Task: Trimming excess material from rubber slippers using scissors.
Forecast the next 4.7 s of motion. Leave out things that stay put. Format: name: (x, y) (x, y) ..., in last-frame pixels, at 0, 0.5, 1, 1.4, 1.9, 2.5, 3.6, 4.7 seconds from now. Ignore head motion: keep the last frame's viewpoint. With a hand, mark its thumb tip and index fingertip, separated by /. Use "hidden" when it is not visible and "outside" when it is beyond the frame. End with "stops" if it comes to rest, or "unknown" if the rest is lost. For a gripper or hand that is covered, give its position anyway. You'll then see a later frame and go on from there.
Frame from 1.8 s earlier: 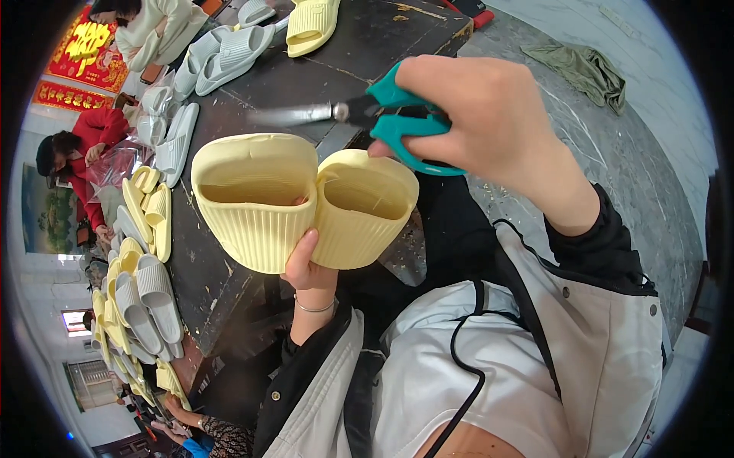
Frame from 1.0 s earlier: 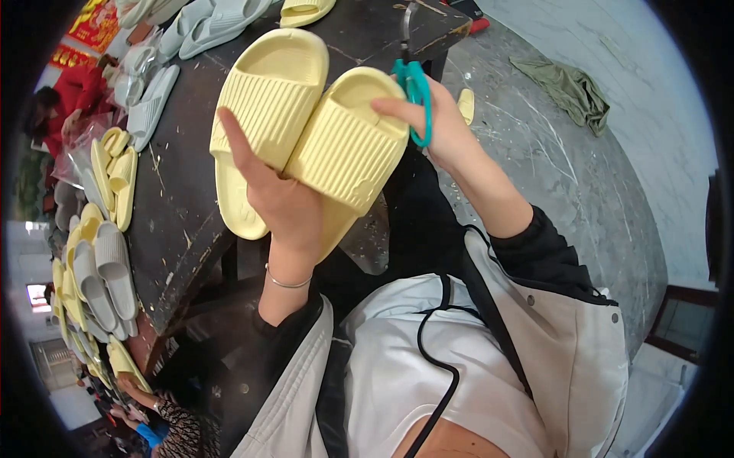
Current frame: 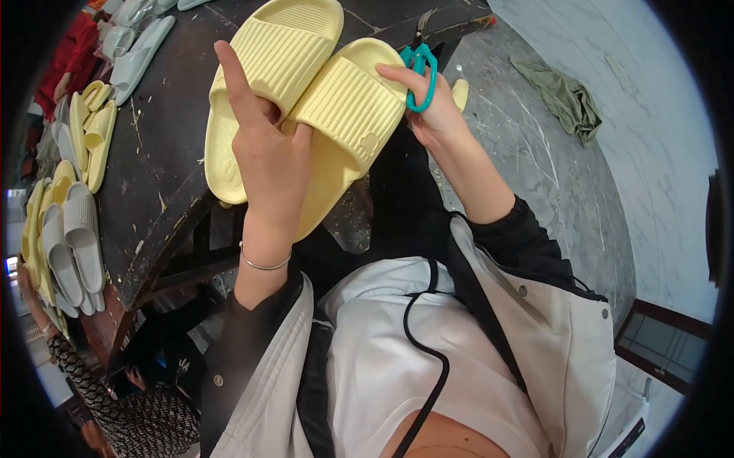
teal-handled scissors: (420, 66) (421, 81) (433, 90) (431, 93) (426, 97) (486, 125) (480, 128) (415, 49)
pair of yellow slippers: (304, 109) (197, 146) (47, 300) (76, 305) (54, 314) (51, 311) hidden hidden
light grey ribbed slipper: (142, 60) (142, 60) (142, 60) (142, 60) (142, 60) (145, 53) (261, 74) (305, 80)
light grey ribbed slipper: (131, 54) (131, 54) (131, 54) (131, 54) (131, 54) (122, 67) (202, 116) (342, 167)
left hand: (298, 110)/(222, 51) (186, 136)/(180, 100) (37, 306)/(32, 299) (65, 311)/(62, 323) (60, 316)/(54, 322) (135, 69)/(137, 57) (192, 89)/(226, 54) (327, 122)/(322, 97)
right hand: (383, 68)/(374, 65) (407, 59)/(395, 71) (421, 70)/(417, 84) (421, 73)/(420, 87) (410, 81)/(410, 98) (473, 111)/(468, 122) (471, 115)/(466, 126) (391, 44)/(392, 52)

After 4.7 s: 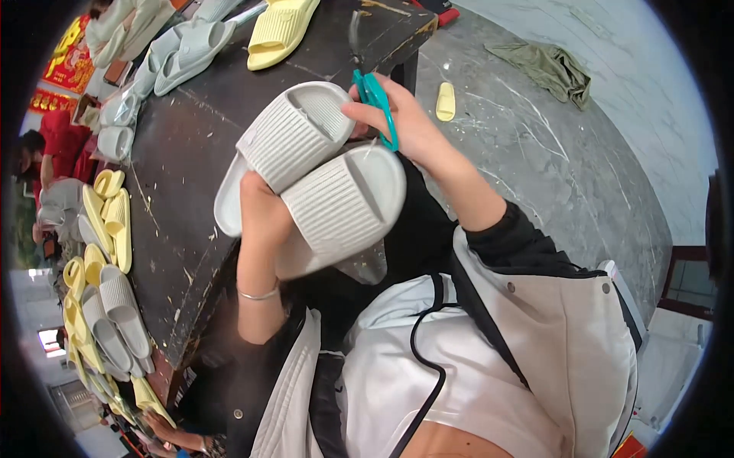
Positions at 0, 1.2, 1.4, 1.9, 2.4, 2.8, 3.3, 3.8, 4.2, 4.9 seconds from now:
teal-handled scissors: (368, 92) (377, 194) (376, 191) (375, 179) (382, 169) (370, 186) (377, 158) (374, 184) (374, 183) (424, 123)
light grey ribbed slipper: (284, 147) (293, 188) (291, 187) (295, 181) (292, 180) (299, 180) (293, 179) (293, 178) (293, 177) (277, 177)
light grey ribbed slipper: (338, 212) (367, 204) (367, 205) (371, 202) (368, 199) (370, 206) (372, 199) (369, 203) (368, 201) (368, 190)
left hand: (314, 177)/(305, 155) (330, 219)/(297, 187) (312, 225)/(287, 184) (325, 212)/(306, 181) (315, 211)/(293, 175) (317, 218)/(303, 181) (323, 209)/(306, 177) (329, 210)/(303, 184) (307, 215)/(299, 177) (323, 201)/(301, 175)
right hand: (341, 98)/(353, 98) (387, 221)/(408, 171) (390, 214)/(412, 170) (389, 203)/(399, 165) (384, 206)/(413, 150) (382, 218)/(401, 162) (381, 201)/(403, 147) (388, 221)/(399, 161) (388, 214)/(397, 160) (418, 164)/(445, 115)

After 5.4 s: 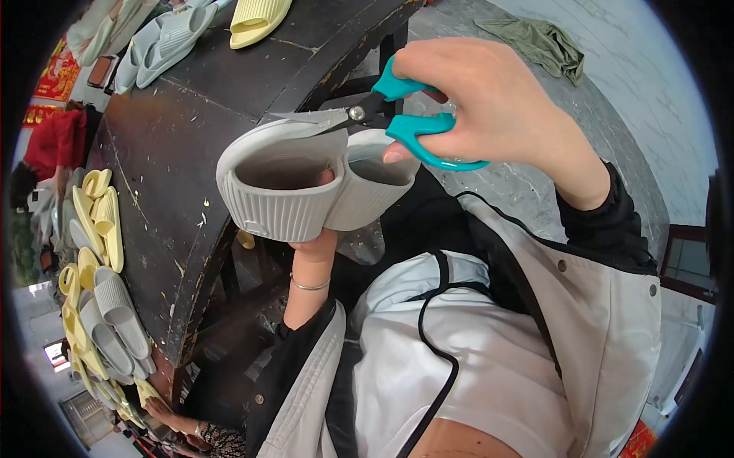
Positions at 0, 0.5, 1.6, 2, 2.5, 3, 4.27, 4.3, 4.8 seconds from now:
teal-handled scissors: (384, 114) (389, 113) (382, 117) (411, 56) (411, 93) (379, 102) (267, 75) (258, 77) (274, 53)
light grey ribbed slipper: (282, 183) (286, 189) (287, 191) (278, 185) (250, 165) (228, 143) (209, 147) (206, 152) (216, 165)
light grey ribbed slipper: (373, 183) (376, 184) (375, 185) (369, 182) (353, 170) (314, 143) (295, 124) stops
left hand: (297, 208)/(297, 164) (332, 187)/(306, 179) (332, 191)/(299, 173) (319, 196)/(299, 173) (307, 180)/(281, 160) (278, 136)/(264, 132) (174, 146)/(178, 129) (167, 147)/(176, 125) (167, 153)/(211, 100)
right hand: (397, 141)/(411, 85) (408, 128)/(425, 81) (403, 131)/(416, 82) (398, 98)/(429, 63) (380, 120)/(392, 106) (342, 153)/(358, 113) (258, 100)/(286, 50) (255, 110)/(273, 52) (296, 75)/(287, 24)

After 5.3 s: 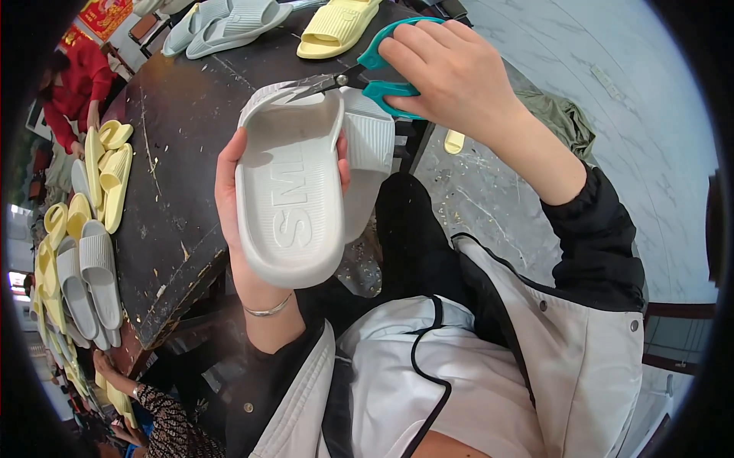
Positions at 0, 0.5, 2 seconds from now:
teal-handled scissors: (369, 77) (373, 77) (433, 104)
light grey ribbed slipper: (290, 181) (297, 187) (269, 149)
left hand: (242, 130)/(326, 112) (246, 134)/(325, 113) (246, 147)/(255, 125)
right hand: (389, 89)/(397, 56) (407, 93)/(396, 52) (408, 112)/(435, 103)

